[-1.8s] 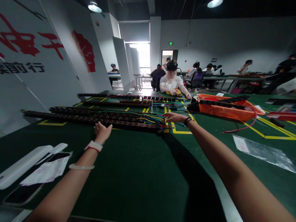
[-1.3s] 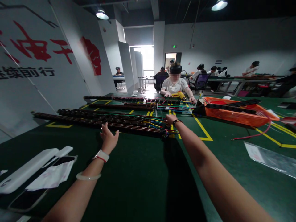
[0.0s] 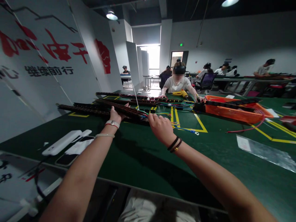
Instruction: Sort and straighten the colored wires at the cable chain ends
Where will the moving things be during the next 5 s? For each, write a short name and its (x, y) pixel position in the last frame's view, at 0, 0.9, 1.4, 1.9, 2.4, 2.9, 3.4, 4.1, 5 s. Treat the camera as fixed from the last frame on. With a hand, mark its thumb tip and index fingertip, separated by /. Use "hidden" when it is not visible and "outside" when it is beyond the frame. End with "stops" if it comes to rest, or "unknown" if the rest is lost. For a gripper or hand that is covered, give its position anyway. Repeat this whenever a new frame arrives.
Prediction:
black cable chain with white zip tie: (113, 109) (112, 121) (116, 119) (110, 123) (110, 126) stops
left hand: (113, 106)/(125, 102) (114, 119)/(125, 119) (121, 117)/(130, 116) (112, 119)/(122, 118) (124, 128)/(127, 124) (179, 157)/(182, 164) (177, 151)/(181, 157) (164, 140)/(169, 141) (166, 141)/(168, 142)
right hand: (152, 119)/(151, 119) (157, 139)/(156, 137) (161, 134)/(161, 133) (155, 136)/(156, 135) (158, 144)/(159, 141) (163, 144)/(164, 140) (163, 143)/(166, 145) (165, 142)/(168, 144) (166, 142)/(170, 146)

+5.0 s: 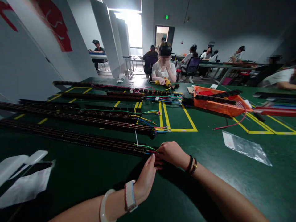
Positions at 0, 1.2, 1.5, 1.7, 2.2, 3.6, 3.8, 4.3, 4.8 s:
left hand: (157, 156)/(160, 155) (157, 145)/(163, 148) (156, 145)/(162, 148) (158, 147)/(162, 149) (157, 147)/(163, 149) (157, 147)/(163, 152) (163, 150)/(168, 161) (167, 155)/(169, 168) (169, 157)/(171, 166)
right hand: (157, 154)/(161, 156) (166, 159)/(166, 157) (169, 144)/(170, 146) (167, 143)/(168, 144) (167, 154)/(170, 157) (174, 165)/(176, 169) (176, 159)/(180, 163) (170, 153)/(171, 146) (158, 152)/(158, 151)

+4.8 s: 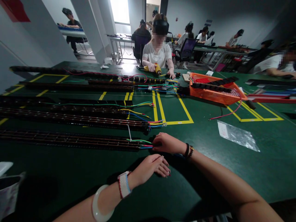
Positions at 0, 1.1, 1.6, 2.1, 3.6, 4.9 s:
left hand: (165, 155)/(167, 164) (152, 144)/(159, 147) (152, 143)/(159, 147) (154, 144)/(158, 146) (155, 144)/(160, 148) (159, 149)/(163, 155)
right hand: (153, 149)/(153, 148) (163, 160)/(164, 154) (165, 159)/(167, 160) (168, 137)/(169, 134) (163, 143)/(167, 142) (174, 153)/(164, 147)

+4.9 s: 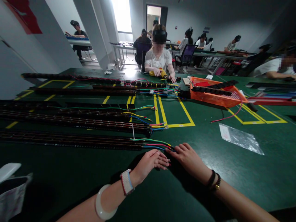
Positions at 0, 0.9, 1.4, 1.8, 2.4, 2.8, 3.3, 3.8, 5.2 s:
left hand: (161, 151)/(165, 158) (163, 151)/(165, 158) (160, 149)/(164, 153) (153, 147)/(156, 146) (154, 146)/(156, 144) (154, 146)/(157, 145) (155, 144)/(159, 146) (155, 145)/(158, 146) (157, 146)/(159, 150)
right hand: (175, 155)/(166, 150) (153, 148)/(154, 145) (153, 148)/(158, 148) (155, 148)/(154, 147) (159, 154)/(153, 145) (159, 157)/(153, 148) (167, 160)/(170, 159) (171, 140)/(175, 142) (163, 146)/(168, 150)

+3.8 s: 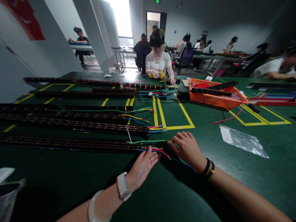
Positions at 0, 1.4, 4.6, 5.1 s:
left hand: (153, 148)/(157, 150) (154, 150)/(157, 154) (161, 158)/(166, 170) (162, 159)/(166, 170)
right hand: (169, 143)/(174, 145) (161, 149)/(167, 154) unknown

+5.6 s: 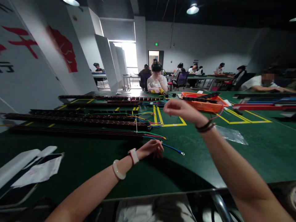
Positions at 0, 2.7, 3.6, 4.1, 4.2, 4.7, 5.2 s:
black cable chain with white zip tie: (81, 132) (89, 123) (86, 123) stops
black cable chain with green and yellow wires: (88, 114) (88, 114) (91, 107) (96, 108) (95, 110) (84, 96) (74, 92)
left hand: (164, 142)/(163, 151) (97, 122)/(87, 123) (103, 120)/(94, 117) (95, 108)/(109, 102) (94, 110)/(106, 103) (71, 95)/(88, 91) (60, 94)/(78, 90)

